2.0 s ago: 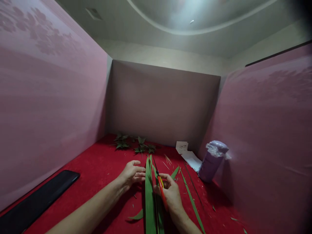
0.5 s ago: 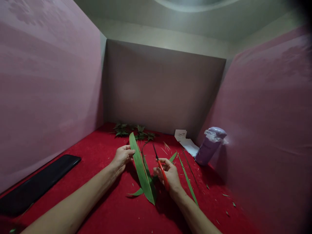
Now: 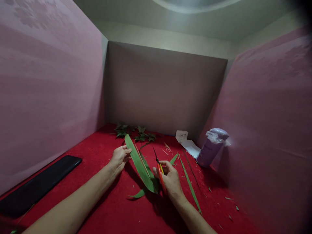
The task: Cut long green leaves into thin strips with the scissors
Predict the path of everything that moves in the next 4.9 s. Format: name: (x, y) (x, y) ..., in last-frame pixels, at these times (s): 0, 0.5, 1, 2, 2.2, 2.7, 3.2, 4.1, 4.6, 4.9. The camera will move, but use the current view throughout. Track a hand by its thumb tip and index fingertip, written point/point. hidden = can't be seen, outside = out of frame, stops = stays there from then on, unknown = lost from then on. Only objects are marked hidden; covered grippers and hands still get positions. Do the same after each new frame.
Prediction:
red and yellow scissors: (160, 170) (160, 169) (164, 164) (161, 167) (159, 167) (157, 170) (161, 168) (162, 167) (158, 169) (158, 169)
long split green leaf: (141, 166) (138, 158) (145, 155) (146, 157) (146, 159) (143, 161) (144, 158) (144, 157) (143, 160) (143, 155)
left hand: (133, 150)/(132, 147) (128, 147)/(127, 145) (142, 151)/(137, 157) (150, 164)/(151, 161) (145, 157)/(147, 161) (143, 156)/(143, 159) (151, 163)/(150, 163) (150, 171)/(149, 159) (150, 164)/(147, 160) (150, 161)/(148, 158)
right hand: (154, 168)/(158, 165) (154, 170)/(158, 164) (165, 168)/(166, 158) (155, 168)/(160, 161) (154, 172)/(158, 162) (151, 174)/(156, 165) (154, 168)/(159, 164) (156, 166)/(160, 163) (154, 167)/(157, 165) (151, 173)/(157, 164)

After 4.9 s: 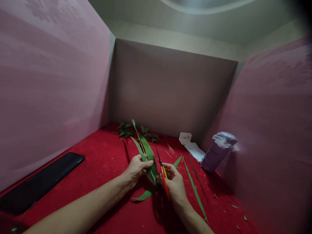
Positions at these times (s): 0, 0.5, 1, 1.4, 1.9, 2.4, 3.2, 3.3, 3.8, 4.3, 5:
red and yellow scissors: (163, 171) (167, 170) (166, 169) (166, 169) (168, 168) (167, 169) (167, 168) (168, 168) (166, 170) (164, 172) (160, 177)
long split green leaf: (148, 156) (150, 156) (151, 156) (154, 156) (155, 157) (154, 156) (154, 158) (155, 158) (148, 154) (142, 147) (142, 147)
left hand: (155, 162)/(153, 159) (154, 172)/(156, 162) (156, 171)/(158, 163) (159, 171)/(160, 167) (153, 161)/(151, 155) (158, 171)/(159, 174) (145, 157)/(143, 155) (151, 157)/(151, 166) (156, 165)/(155, 164) (148, 153)/(147, 155) (147, 152)/(147, 152)

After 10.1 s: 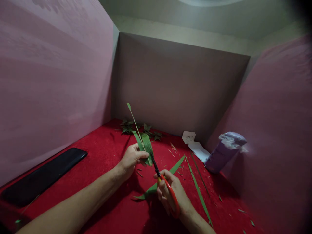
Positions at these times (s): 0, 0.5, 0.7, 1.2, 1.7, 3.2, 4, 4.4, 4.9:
long split green leaf: (145, 146) (147, 146) (148, 146) (149, 148) (150, 149) (149, 153) (152, 155) (153, 157) (152, 161)
left hand: (150, 155)/(149, 151) (151, 157)/(151, 149) (151, 157)/(151, 149) (153, 160)/(152, 150) (155, 163)/(153, 151) (152, 158)/(150, 147) (155, 164)/(153, 152) (158, 166)/(155, 151) (152, 155)/(149, 148)
right hand: (161, 178)/(157, 179) (162, 179)/(158, 179) (162, 180)/(158, 179) (161, 179)/(158, 179) (162, 180)/(158, 180) (160, 182)/(158, 180) (162, 181)/(159, 171) stops

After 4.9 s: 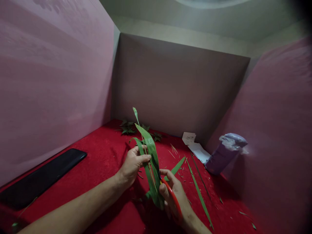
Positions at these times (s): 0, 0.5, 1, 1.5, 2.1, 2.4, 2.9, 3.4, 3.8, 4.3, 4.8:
long split green leaf: (152, 162) (153, 163) (156, 166) (154, 164) (156, 167) (156, 167) (155, 167) (155, 169) (155, 170) stops
left hand: (152, 156)/(150, 149) (155, 161)/(152, 151) (158, 167)/(155, 155) (153, 157)/(152, 153) (157, 164)/(155, 155) (158, 167)/(157, 156) (155, 157)/(153, 155) (154, 161)/(154, 155) (158, 165)/(157, 157) (156, 160)/(154, 153) (155, 161)/(153, 158)

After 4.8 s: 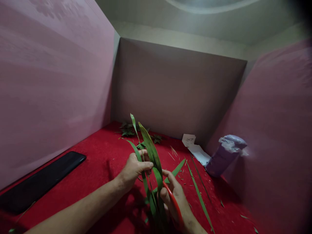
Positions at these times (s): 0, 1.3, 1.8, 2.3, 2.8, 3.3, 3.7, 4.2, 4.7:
red and yellow scissors: (164, 185) (163, 184) (162, 184) (164, 182) (173, 170) (176, 167) (176, 169) stops
long split green leaf: (156, 174) (153, 180) (148, 178) (151, 181) (158, 170) (167, 166) (168, 165) (165, 166) (167, 168)
left hand: (155, 164)/(153, 161) (158, 167)/(155, 159) (154, 160)/(153, 155) (160, 167)/(156, 155) (167, 146)/(163, 140) (168, 139)/(163, 134) (168, 140)/(163, 134) (167, 143)/(160, 135) (170, 149)/(164, 139)
right hand: (163, 189)/(157, 174) (163, 188)/(159, 175) (162, 189)/(158, 173) (164, 185)/(161, 170) (177, 174)/(166, 159) (181, 172)/(169, 156) (180, 176)/(169, 155) (172, 173)/(168, 156) (175, 173)/(170, 155)

